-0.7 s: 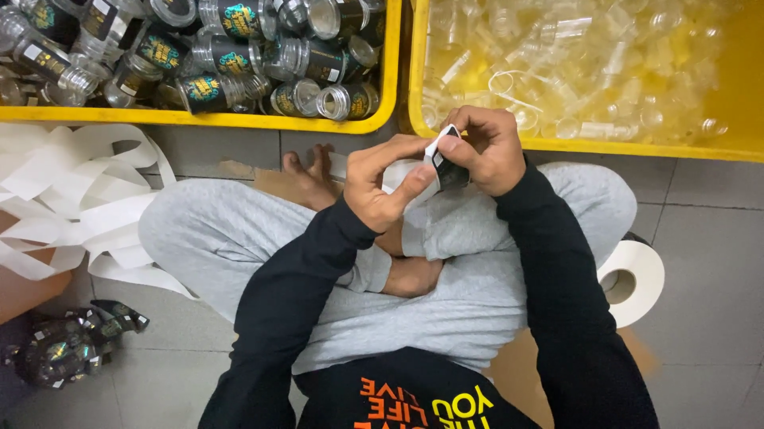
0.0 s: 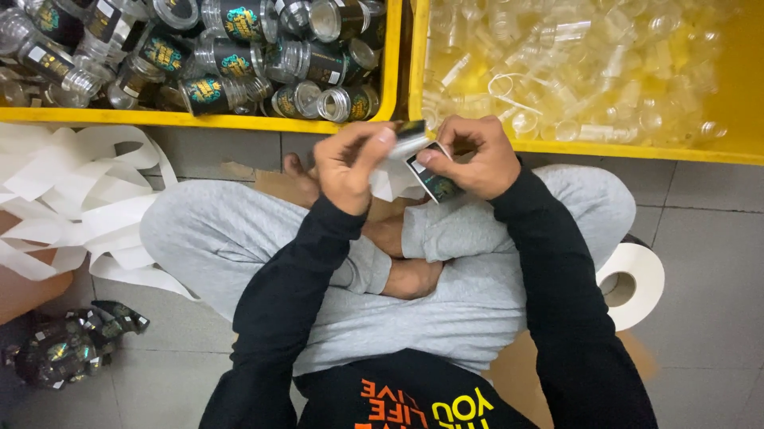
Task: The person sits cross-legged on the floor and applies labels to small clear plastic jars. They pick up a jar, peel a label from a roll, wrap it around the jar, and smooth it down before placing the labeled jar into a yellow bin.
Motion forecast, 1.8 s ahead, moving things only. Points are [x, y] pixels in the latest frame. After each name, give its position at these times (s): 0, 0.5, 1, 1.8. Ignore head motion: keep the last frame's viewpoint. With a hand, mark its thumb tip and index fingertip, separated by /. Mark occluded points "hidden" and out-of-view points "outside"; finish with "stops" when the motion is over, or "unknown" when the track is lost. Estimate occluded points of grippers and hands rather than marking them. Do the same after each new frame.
black adhesive label: [406, 136] [336, 113] [258, 114] [275, 113]
white backing strip with black labels: [412, 173] [400, 148] [395, 135] [409, 102]
left hand: [386, 132]/[393, 129] [295, 111]/[308, 103] [187, 106]/[198, 84] [203, 113]/[210, 89]
right hand: [423, 154]/[451, 164] [426, 160]/[452, 166] [432, 164]/[454, 167] [429, 190]/[436, 118]

